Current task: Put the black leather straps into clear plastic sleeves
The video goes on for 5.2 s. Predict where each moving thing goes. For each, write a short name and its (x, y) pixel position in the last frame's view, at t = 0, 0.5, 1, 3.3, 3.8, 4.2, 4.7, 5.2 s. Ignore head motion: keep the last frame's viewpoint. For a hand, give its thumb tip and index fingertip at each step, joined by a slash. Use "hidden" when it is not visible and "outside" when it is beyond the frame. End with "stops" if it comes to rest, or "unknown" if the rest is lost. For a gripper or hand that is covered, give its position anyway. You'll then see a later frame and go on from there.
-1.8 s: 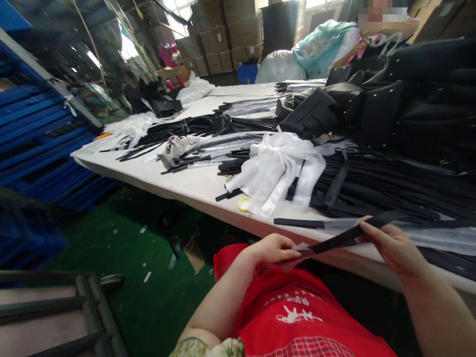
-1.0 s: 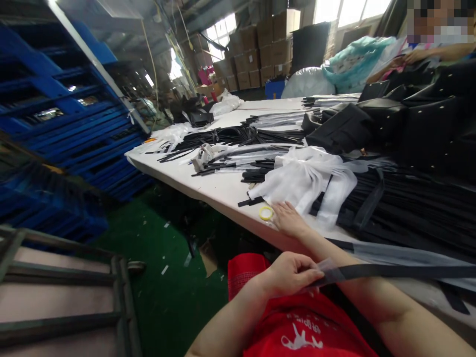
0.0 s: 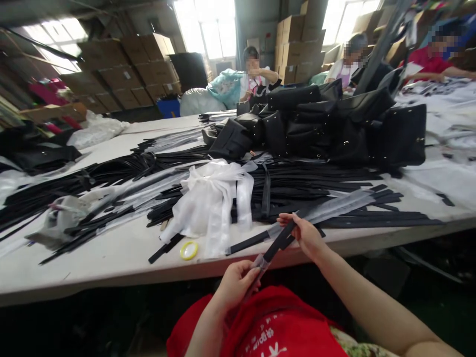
black leather strap: (274, 248) (267, 267) (256, 288) (303, 226) stops
clear plastic sleeve: (257, 270) (259, 282) (256, 286) (303, 226) stops
clear plastic sleeve: hidden hidden hidden hidden hidden (220, 206) (232, 242) (235, 239)
left hand: (263, 267)/(261, 276) (267, 265)/(262, 275) (267, 263)/(265, 273) (193, 259)/(186, 253) (219, 233)/(215, 227) (223, 220)/(223, 222) (238, 242)/(237, 246) (254, 283)/(254, 286)
right hand: (287, 221)/(275, 224) (282, 229)/(270, 231) (273, 241)/(262, 246) unknown

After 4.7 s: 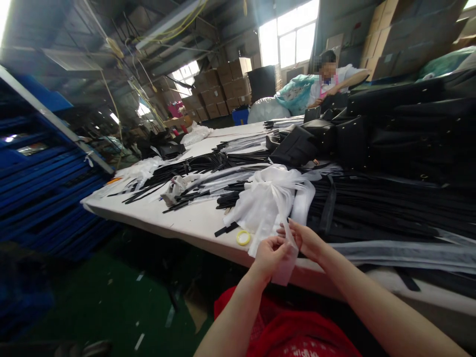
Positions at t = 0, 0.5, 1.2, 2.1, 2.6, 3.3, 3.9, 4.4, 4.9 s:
clear plastic sleeve: (286, 243) (288, 241) (312, 292) (303, 284) (317, 266) (313, 311) (303, 288) stops
black leather strap: hidden hidden hidden (391, 228) (393, 203) (317, 223) (364, 229) stops
clear plastic sleeve: hidden hidden (297, 246) (342, 271) stops
left hand: (293, 244)/(290, 248) (302, 292)/(301, 295) (286, 242)/(285, 248) (299, 256)/(297, 262) (322, 266)/(320, 269) (332, 299)/(332, 302) (311, 286)/(310, 284) stops
right hand: (287, 221)/(282, 227) (277, 200)/(276, 200) (295, 276)/(293, 278) (342, 236)/(332, 230) (395, 202)/(382, 202) (313, 267)/(309, 271) (339, 252)/(333, 245) stops

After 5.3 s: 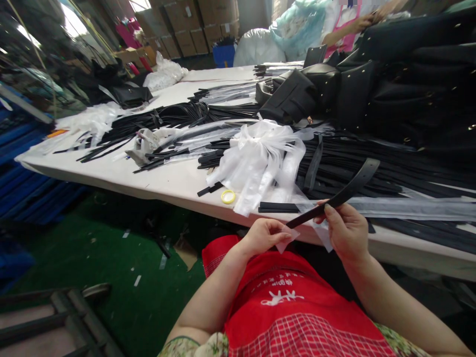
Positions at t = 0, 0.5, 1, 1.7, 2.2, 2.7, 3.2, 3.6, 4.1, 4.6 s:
clear plastic sleeve: (286, 239) (287, 239) (284, 235) (288, 234) (284, 244) (290, 230) (294, 233) (296, 235) (288, 239) (283, 240)
black leather strap: (353, 185) (352, 185) (366, 185) (335, 184) (324, 200) (314, 206) (309, 208) (304, 220) (288, 239) (282, 241)
left hand: (294, 237)/(293, 236) (295, 237)/(293, 236) (292, 234)/(288, 235) (296, 231)/(292, 235) (295, 228)/(294, 235) (293, 218)/(289, 233) (292, 220)/(286, 235) (296, 219)/(293, 232) (297, 214)/(295, 225) (294, 210)/(287, 210)
right hand: (326, 208)/(319, 203) (324, 209)/(317, 204) (334, 208)/(327, 203) (304, 217)/(299, 214) (296, 209)/(283, 214) (306, 201)/(292, 203) (327, 187)/(308, 190) (318, 190)/(303, 191) (304, 200)/(290, 204) (295, 211)/(288, 217)

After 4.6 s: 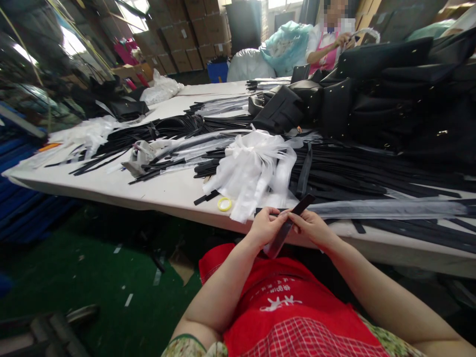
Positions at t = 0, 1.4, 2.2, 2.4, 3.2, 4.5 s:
clear plastic sleeve: (277, 241) (404, 199) (387, 203) stops
black leather strap: (277, 243) (404, 199) (387, 203) stops
clear plastic sleeve: (314, 229) (314, 229) (314, 229) (300, 221) (293, 235) (281, 227)
left hand: (287, 213)/(281, 214) (290, 210)/(288, 209) (285, 191)/(290, 189) (283, 179)/(284, 183) (273, 243)/(274, 238) (284, 222)/(282, 226)

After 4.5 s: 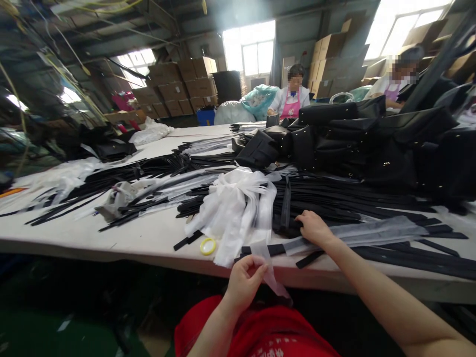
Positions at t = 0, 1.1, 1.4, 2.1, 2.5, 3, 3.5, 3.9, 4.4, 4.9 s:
clear plastic sleeve: (268, 270) (282, 290) (273, 295) (268, 287) (272, 289) (253, 306) (269, 284) (274, 277) (272, 277) (298, 268)
black leather strap: (338, 214) (281, 219) (298, 229) (304, 230) (297, 235) (282, 247) (275, 262) (276, 267) (272, 276) (296, 267)
left hand: (267, 266)/(266, 270) (280, 287)/(280, 290) (271, 290)/(268, 293) (270, 288)/(270, 288) (276, 284)/(278, 289) (273, 270)/(271, 281) (280, 263)/(278, 272) (283, 262)/(278, 272) (281, 261)/(280, 270) (292, 302)/(286, 294)
right hand: (302, 228)/(294, 223) (285, 256)/(279, 264) (283, 244)/(276, 245) (286, 251)/(278, 251) (296, 226)/(284, 229) (287, 233)/(276, 232) (279, 240)/(268, 241) (287, 232)/(274, 233) (281, 242)/(271, 247) (327, 220)/(318, 231)

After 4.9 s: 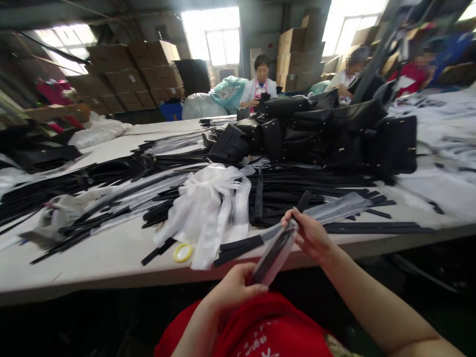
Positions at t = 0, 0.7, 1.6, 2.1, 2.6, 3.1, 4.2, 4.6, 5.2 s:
clear plastic sleeve: (274, 256) (318, 216) stops
black leather strap: (272, 256) (318, 216) stops
clear plastic sleeve: hidden hidden hidden hidden hidden (239, 204) (244, 258) (241, 270) (244, 273)
left hand: (270, 289)/(265, 282) (260, 242)/(258, 231) (238, 227)/(237, 225) (238, 229)/(232, 227) (238, 222)/(231, 219) (236, 214)/(237, 217) (233, 252)/(244, 279) (229, 238)/(234, 238) (244, 251)/(244, 255)
right hand: (296, 207)/(290, 219) (388, 174)/(388, 194) (284, 247)/(274, 237) (278, 240)/(269, 226) (276, 249)/(271, 236) (278, 253)/(273, 244) (234, 281)/(236, 296) (242, 297)/(238, 307) (246, 274)/(242, 265)

